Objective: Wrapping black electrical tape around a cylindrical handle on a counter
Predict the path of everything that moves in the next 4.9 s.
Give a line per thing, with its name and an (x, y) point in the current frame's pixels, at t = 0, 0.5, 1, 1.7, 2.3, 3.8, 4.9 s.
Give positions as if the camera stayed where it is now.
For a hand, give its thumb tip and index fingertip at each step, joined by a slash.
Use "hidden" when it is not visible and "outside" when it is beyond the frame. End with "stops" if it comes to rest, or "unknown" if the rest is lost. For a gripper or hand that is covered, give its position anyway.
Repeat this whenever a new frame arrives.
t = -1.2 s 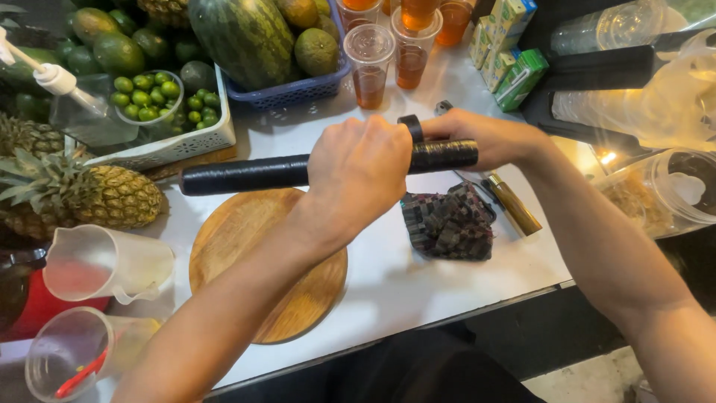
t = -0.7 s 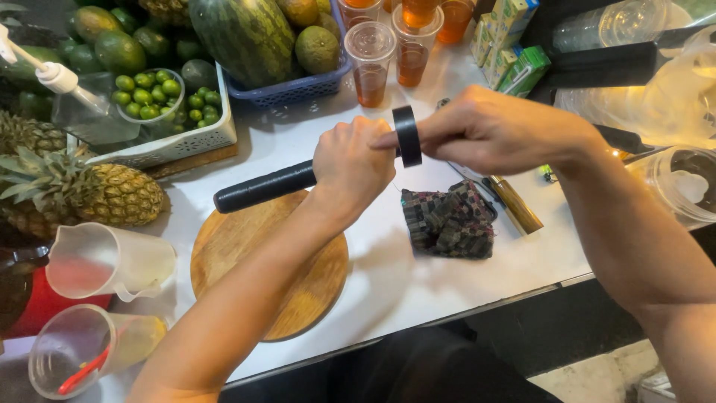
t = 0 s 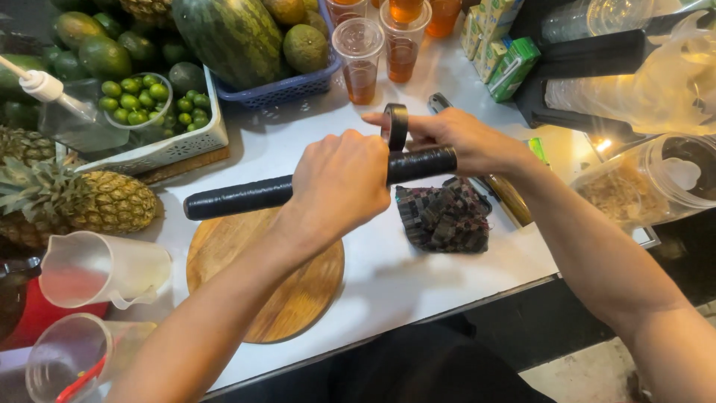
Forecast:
black cylindrical handle: (321, 182) (301, 162) (316, 175) (304, 163) (329, 176) (307, 167) (317, 177)
roll of black electrical tape: (396, 127) (398, 149) (398, 150) (409, 164) (414, 124) (419, 130) (418, 128)
left hand: (373, 173)/(367, 179) (343, 154)/(336, 155) (365, 174)/(359, 180) (348, 156)/(342, 159) (382, 175)/(374, 177) (348, 157)/(345, 163) (360, 171)/(350, 170)
right hand: (414, 153)/(376, 141) (420, 181)/(374, 169) (424, 168)/(418, 176) (430, 182)/(389, 192) (434, 141)/(386, 132) (443, 153)/(406, 167) (451, 147)/(400, 137)

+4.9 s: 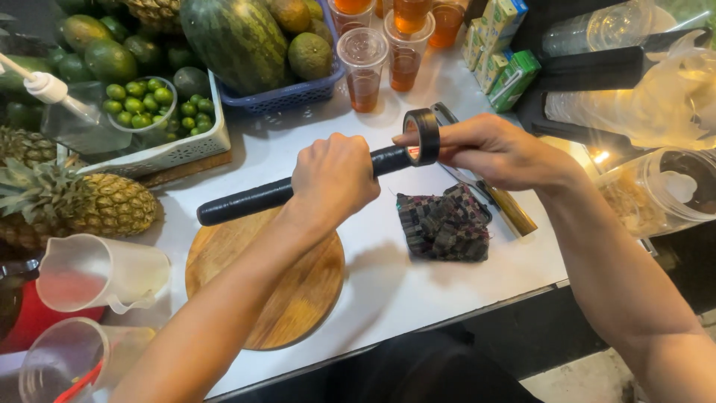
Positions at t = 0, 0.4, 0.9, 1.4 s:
black cylindrical handle: (319, 182) (306, 167) (320, 207) (314, 170)
roll of black electrical tape: (421, 137) (419, 179) (422, 140) (409, 169)
left hand: (361, 178)/(352, 177) (352, 164)/(346, 165) (371, 202)/(363, 211) (361, 164)/(349, 165)
right hand: (452, 155)/(402, 145) (439, 197)/(403, 198) (439, 139)/(399, 138) (432, 193)/(388, 191)

